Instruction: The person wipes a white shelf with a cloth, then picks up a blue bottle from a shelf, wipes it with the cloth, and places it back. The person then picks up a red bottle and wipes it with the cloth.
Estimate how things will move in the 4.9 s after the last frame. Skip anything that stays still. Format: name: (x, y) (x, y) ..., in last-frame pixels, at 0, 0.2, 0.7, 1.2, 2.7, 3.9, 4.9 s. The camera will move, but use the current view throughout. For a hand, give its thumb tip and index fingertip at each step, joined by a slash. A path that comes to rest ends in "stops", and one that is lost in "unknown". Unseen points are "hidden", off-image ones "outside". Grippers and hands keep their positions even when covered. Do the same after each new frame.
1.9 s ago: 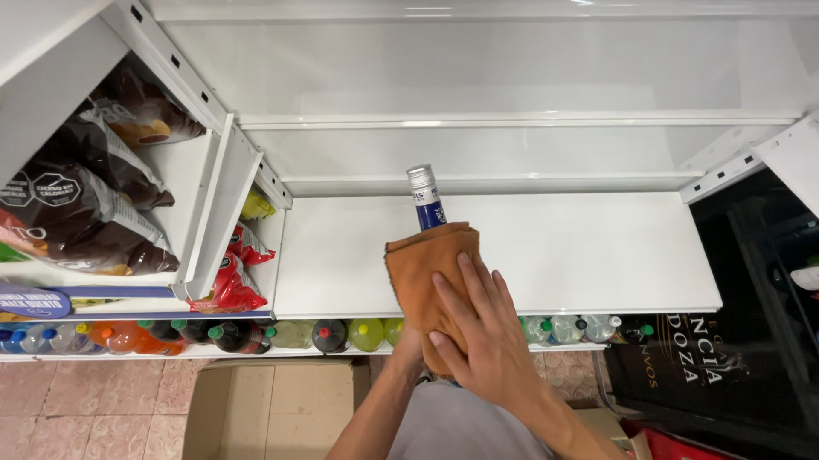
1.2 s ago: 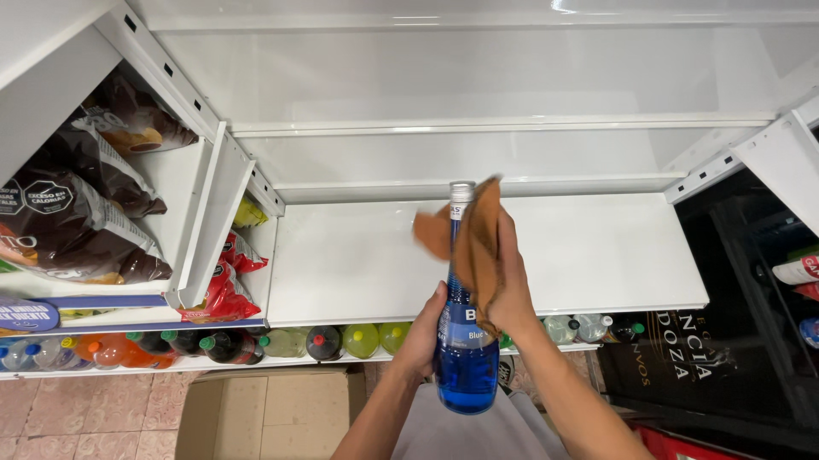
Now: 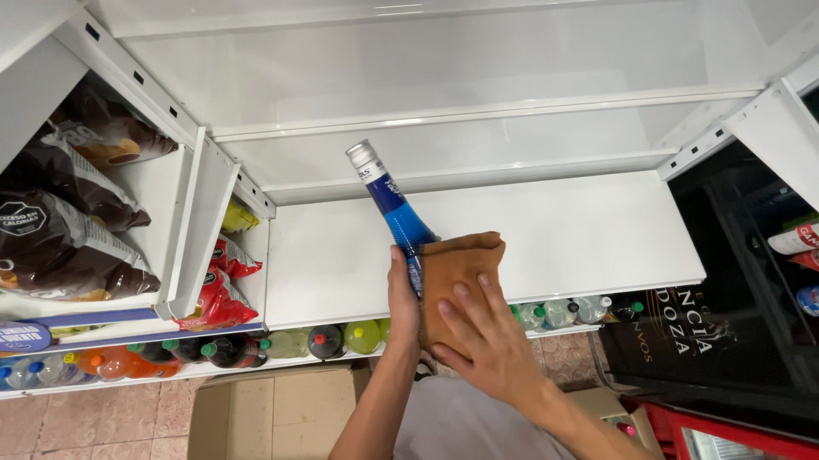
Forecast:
blue Bols liqueur bottle: (409, 240) (429, 258) (475, 270) (517, 296) (474, 297) (277, 292) (266, 290)
orange-brown cloth: (458, 281) (478, 312) (505, 345) (453, 383) (476, 242) stops
left hand: (395, 253)/(431, 248) (396, 257)/(433, 249) (442, 249)/(472, 209) (454, 175)/(474, 208) (514, 249)/(493, 222) (244, 374)/(259, 369) (235, 365)/(250, 363)
right hand: (435, 350)/(450, 300) (473, 330)/(479, 274) (521, 335)/(476, 284) (520, 300)/(501, 305) (483, 297)/(457, 260) (268, 303)/(271, 285) (250, 304)/(263, 286)

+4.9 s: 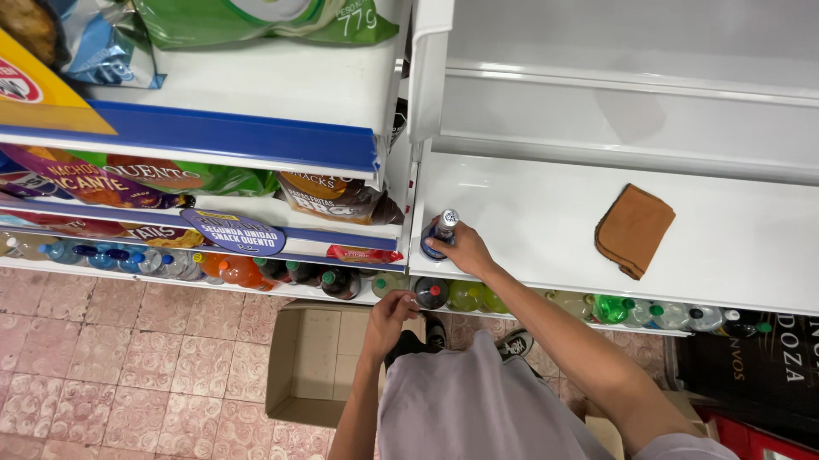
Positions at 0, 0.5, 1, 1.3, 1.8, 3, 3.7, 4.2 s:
left hand: (408, 303)/(417, 304) (419, 308)/(428, 310) (421, 314)/(428, 316) (422, 313)/(429, 315) (454, 309)/(459, 317) (717, 356)/(709, 368) (800, 358)/(790, 369) outside/(813, 325)
right hand: (427, 247)/(434, 231) (424, 259)/(438, 235) (422, 258)/(441, 233) (430, 267)/(446, 230) (518, 330)/(520, 320) (780, 408)/(761, 399) outside outside

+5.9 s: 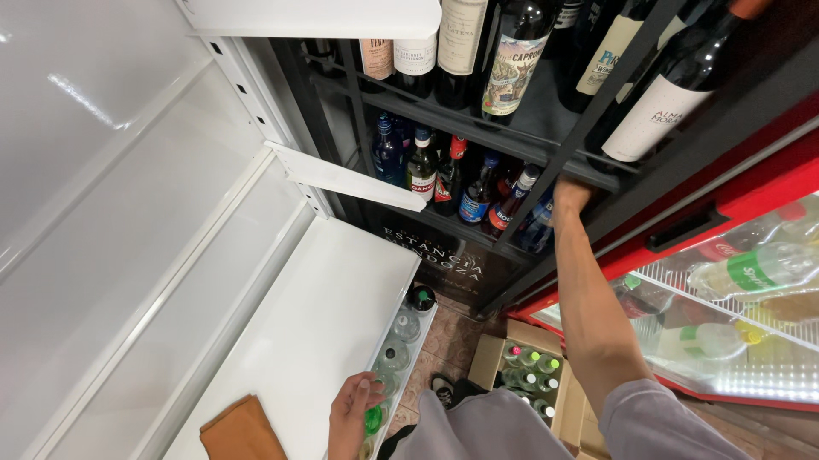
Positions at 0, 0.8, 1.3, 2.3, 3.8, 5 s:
blue Bols liqueur bottle: (540, 220) (529, 245) (512, 296) (369, 405) outside outside
orange-brown cloth: (242, 433) (242, 433) (242, 433) (242, 433) (269, 436) outside
left hand: (364, 387)/(377, 384) (366, 392)/(379, 390) (409, 358)/(418, 350) (377, 396)/(373, 379) outside outside
right hand: (566, 214)/(572, 187) (546, 199)/(544, 220) (516, 256)/(526, 272) (299, 387)/(318, 389) outside/(283, 459) outside

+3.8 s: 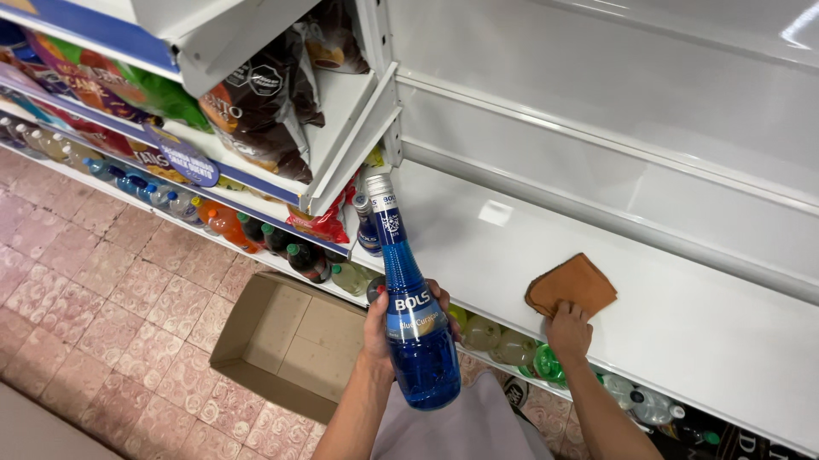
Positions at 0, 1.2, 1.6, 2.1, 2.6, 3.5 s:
blue Bols liqueur bottle: (412, 313) (368, 336) (382, 350) (385, 355) (399, 350) (417, 346)
orange-brown cloth: (571, 289) (360, 340) (342, 313) (371, 288) (368, 296) (347, 240)
left hand: (386, 306)/(442, 301) (344, 338)/(365, 315) (350, 333)/(382, 317) (355, 336)/(395, 317) (378, 330)/(395, 341) (389, 326)/(430, 323)
right hand: (546, 319)/(562, 307) (335, 361)/(343, 297) (326, 326)/(325, 300) (357, 314)/(384, 286) (356, 314)/(373, 294) (330, 271)/(314, 236)

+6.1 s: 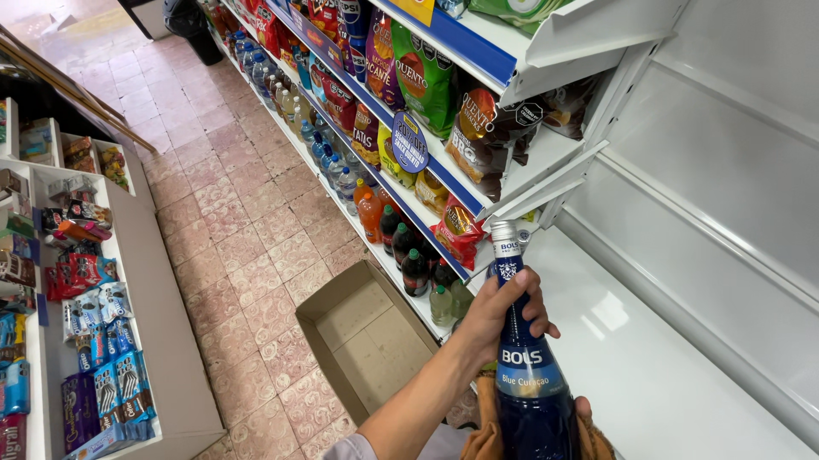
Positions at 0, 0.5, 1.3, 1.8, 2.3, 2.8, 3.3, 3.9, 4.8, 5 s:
blue Bols liqueur bottle: (527, 364) (517, 335) (530, 355) (529, 323) (559, 350) (631, 371) (674, 439) outside (690, 383) (672, 361)
orange-brown cloth: (489, 432) (561, 412) (498, 386) (540, 356) (588, 391) (594, 426) (648, 404) stops
left hand: (530, 279)/(529, 299) (518, 268)/(516, 293) (539, 278)/(532, 304) (543, 275)/(538, 308) (574, 295)/(564, 306) (672, 366)/(649, 364) (730, 415)/(706, 415) outside/(748, 442) (722, 432)/(676, 362) (695, 405)/(658, 343)
right hand: (585, 387)/(542, 364) (524, 407)/(559, 367) (560, 401)/(534, 351) (503, 385)/(562, 331) (604, 365)/(573, 348) (625, 390)/(620, 407) (692, 375)/(676, 379) outside/(732, 443) (718, 365)/(750, 357) (690, 352)/(703, 341)

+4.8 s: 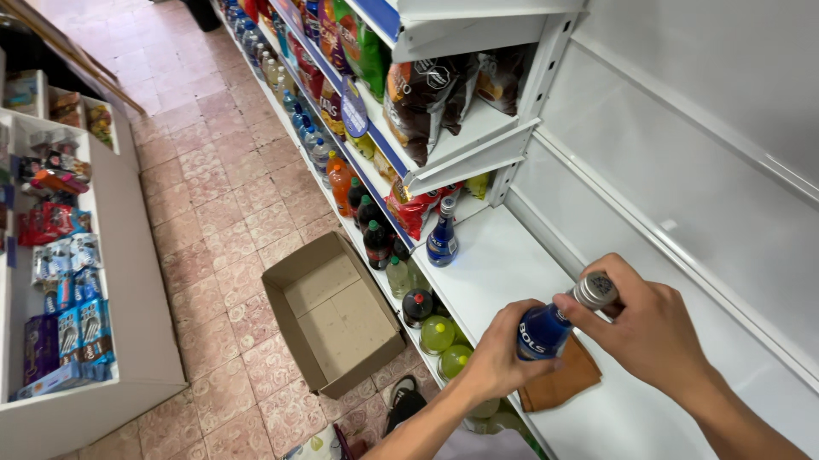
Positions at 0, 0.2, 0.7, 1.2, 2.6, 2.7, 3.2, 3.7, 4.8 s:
blue Bols liqueur bottle: (544, 330) (538, 311) (496, 254) (481, 217) (468, 211) (468, 212) (467, 211) (467, 212) (475, 224)
left hand: (563, 373)/(544, 315) (551, 352)/(537, 300) (472, 286)/(472, 261) (423, 247)/(426, 247) (410, 256)/(413, 262) (411, 256)/(414, 263) (411, 256)/(413, 264) (409, 259)/(412, 266) (467, 330)/(462, 338)
right hand: (561, 311)/(592, 307) (547, 302)/(564, 296) (504, 250)/(526, 260) (486, 215)/(497, 219) (473, 211)/(481, 212) (472, 210)/(481, 212) (470, 209)/(480, 212) (471, 215)/(487, 212) (459, 362)/(455, 362)

